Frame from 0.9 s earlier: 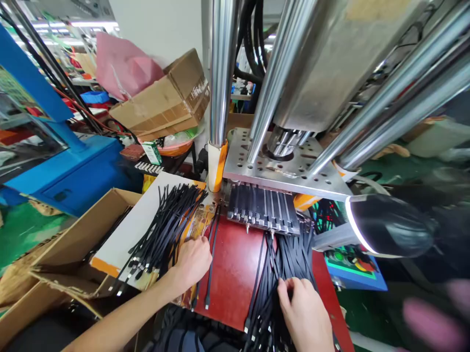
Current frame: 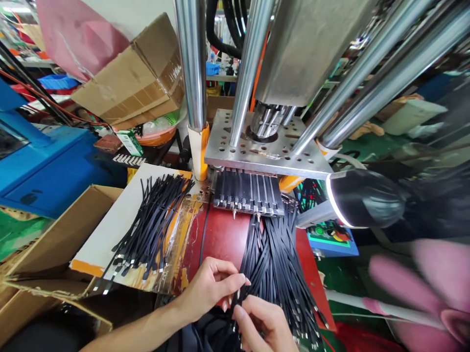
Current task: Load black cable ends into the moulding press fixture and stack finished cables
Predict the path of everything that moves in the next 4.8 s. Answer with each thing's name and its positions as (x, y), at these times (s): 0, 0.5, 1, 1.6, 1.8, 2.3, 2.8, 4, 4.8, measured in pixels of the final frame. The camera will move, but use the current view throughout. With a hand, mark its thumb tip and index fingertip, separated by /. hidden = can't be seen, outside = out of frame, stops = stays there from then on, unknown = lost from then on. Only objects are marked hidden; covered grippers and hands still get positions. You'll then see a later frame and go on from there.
flat black cable: (238, 291) (243, 279) (237, 292) (250, 187) (248, 186) (258, 186) hidden hidden hidden
flat black cable: (243, 293) (241, 257) (245, 276) (264, 235) (266, 196) (260, 195) (264, 196) hidden hidden
left hand: (249, 276)/(245, 290) (232, 279)/(234, 270) (245, 271)/(243, 280) (256, 192)/(249, 203) (251, 175)/(253, 182) (252, 215)/(258, 204) (260, 225)/(261, 204) (263, 202)/(259, 186) (199, 241)/(196, 242)
right hand: (239, 304)/(243, 335) (230, 284)/(229, 301) (239, 289)/(231, 292) (259, 247)/(271, 263) (265, 192)/(275, 205) (255, 176)/(261, 185) (262, 176)/(262, 184) (266, 182)/(258, 174) (274, 269)/(278, 282)

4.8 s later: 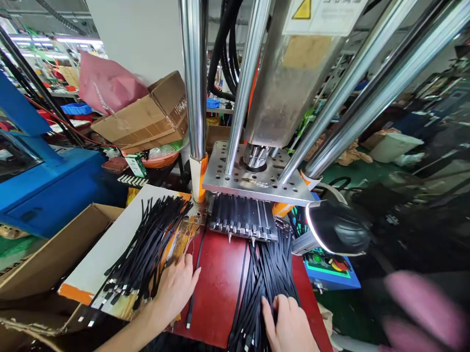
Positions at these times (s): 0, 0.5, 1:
flat black cable: (197, 272) (206, 271) (244, 346)
flat black cable: hidden (284, 307) (242, 340)
left hand: (193, 267)/(190, 267) (205, 278)/(201, 285) (239, 346)/outside
right hand: (268, 301)/(274, 317) (282, 309)/(281, 329) outside

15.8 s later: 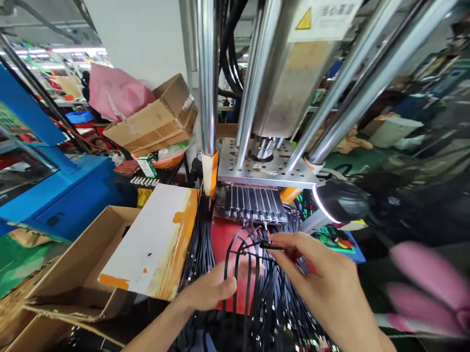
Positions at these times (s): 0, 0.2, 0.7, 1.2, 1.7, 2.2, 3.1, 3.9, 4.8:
small bunch of moulded black cables: (246, 269) (253, 290) (249, 313) (222, 285) (169, 232) (167, 229) stops
flat black cable: hidden hidden hidden hidden hidden hidden (200, 306) (231, 251) (248, 261)
flat black cable: hidden hidden hidden hidden hidden hidden hidden (280, 266) (261, 268)
left hand: (238, 279)/(258, 260) (253, 314)/(290, 333) (275, 343)/outside (207, 329)/(223, 330) (159, 236)/(155, 232) (177, 313)/(173, 327) (199, 291)/(194, 312) (241, 268)/(237, 286) (256, 279)/(251, 304)
right hand: (277, 244)/(272, 238) (276, 264)/(273, 253) outside (226, 281)/(214, 274) (180, 218)/(182, 217) (194, 350)/(191, 334) (196, 326)/(194, 339) (281, 270)/(285, 280) unknown

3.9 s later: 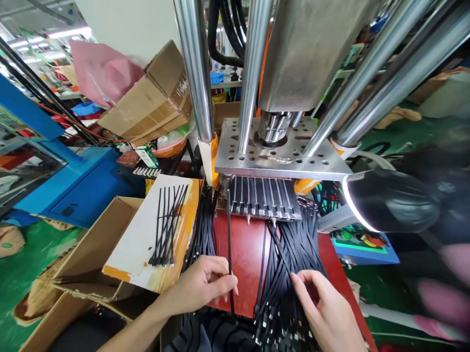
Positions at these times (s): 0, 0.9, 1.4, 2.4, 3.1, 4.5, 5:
flat black cable: (230, 254) (251, 266) (244, 271) (234, 194) (233, 197) hidden hidden
flat black cable: (289, 269) (265, 273) (249, 276) (247, 239) (241, 196) hidden hidden
left hand: (240, 277)/(236, 294) (257, 290)/(251, 314) (245, 274)/(248, 270) (236, 185)/(235, 188) (231, 212)/(239, 205) (243, 218)/(243, 197) (242, 188)/(240, 180)

